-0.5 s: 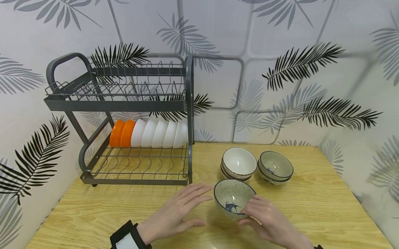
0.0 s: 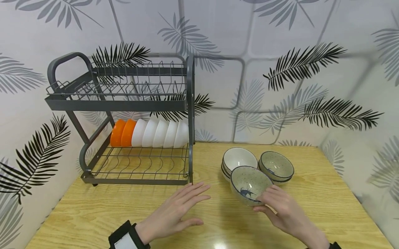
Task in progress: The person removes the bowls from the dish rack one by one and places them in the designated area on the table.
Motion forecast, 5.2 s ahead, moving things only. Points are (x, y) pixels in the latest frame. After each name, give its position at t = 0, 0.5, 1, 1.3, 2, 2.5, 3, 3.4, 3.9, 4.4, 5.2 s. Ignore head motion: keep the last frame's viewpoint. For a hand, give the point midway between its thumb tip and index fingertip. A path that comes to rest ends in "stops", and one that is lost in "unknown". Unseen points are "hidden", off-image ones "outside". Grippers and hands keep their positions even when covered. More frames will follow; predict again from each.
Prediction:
speckled gray-green ceramic bowl: (251, 185) (266, 171) (276, 163) (278, 159) stops
left hand: (208, 202) (207, 202) (206, 202) (206, 202) (206, 204) (206, 204) (203, 203) (195, 190) (176, 168) (157, 153) (134, 139)
right hand: (252, 201) (263, 188) (272, 177) (273, 170) (272, 166) (273, 171) (270, 168) (268, 168) (265, 171) (262, 175) (258, 181)

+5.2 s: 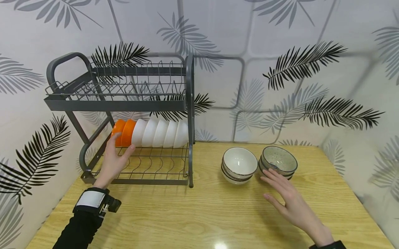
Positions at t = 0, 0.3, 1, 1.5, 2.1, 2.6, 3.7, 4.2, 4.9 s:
orange bowl: (117, 132) (117, 132) (118, 133) (118, 132) (118, 132) (117, 132) (113, 131) (111, 128) (129, 129)
left hand: (134, 139) (131, 136) (130, 132) (132, 133) (129, 132) (124, 130) (118, 133) (116, 133) (132, 140)

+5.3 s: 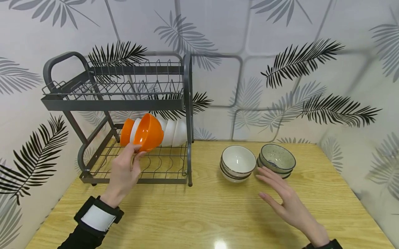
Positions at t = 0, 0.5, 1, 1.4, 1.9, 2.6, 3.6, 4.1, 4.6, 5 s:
orange bowl: (148, 133) (179, 149) (214, 176) (234, 200) (246, 207) stops
left hand: (149, 149) (178, 166) (207, 189) (222, 207) (231, 212) (231, 211) (197, 176) (167, 153) (143, 140) (133, 137)

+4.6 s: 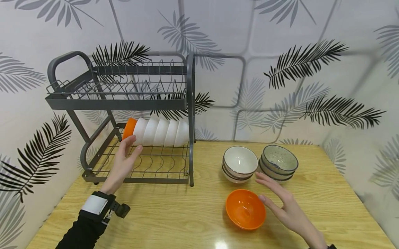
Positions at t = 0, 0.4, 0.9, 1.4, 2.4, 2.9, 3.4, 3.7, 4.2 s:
orange bowl: (129, 130) (129, 130) (129, 131) (129, 131) (121, 127) (144, 139) (190, 163) (224, 183) (244, 190)
left hand: (145, 140) (135, 136) (132, 133) (131, 136) (123, 137) (143, 155) (185, 177) (212, 193) (231, 199)

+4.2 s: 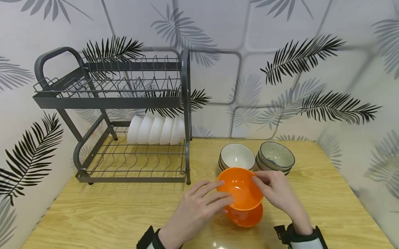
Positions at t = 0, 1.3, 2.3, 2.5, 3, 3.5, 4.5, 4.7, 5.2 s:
orange bowl: (241, 189) (244, 204) stops
left hand: (228, 197) (227, 203) (226, 204) (226, 204) (218, 189) (195, 168) (141, 126) (135, 123) (135, 123)
right hand: (247, 174) (249, 187) (248, 190) (248, 188) (250, 173) (253, 167) (259, 163) stops

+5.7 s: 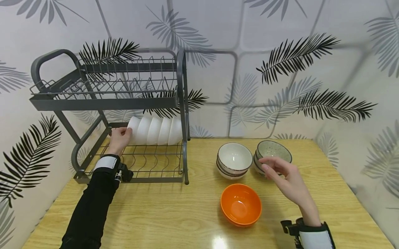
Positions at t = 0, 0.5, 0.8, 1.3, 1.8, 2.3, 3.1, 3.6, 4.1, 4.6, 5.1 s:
plain white bowl: (133, 130) (133, 130) (132, 128) (125, 126) (120, 126) (133, 135) (163, 144) (196, 159) (214, 176) (216, 179) (236, 177)
left hand: (136, 128) (135, 130) (134, 129) (127, 128) (124, 131) (136, 144) (163, 156) (194, 172) (209, 188) (211, 191) (216, 189)
right hand: (258, 161) (257, 161) (257, 161) (258, 161) (259, 161) (262, 160) (253, 164) (238, 170) (224, 181) (226, 190) (244, 192)

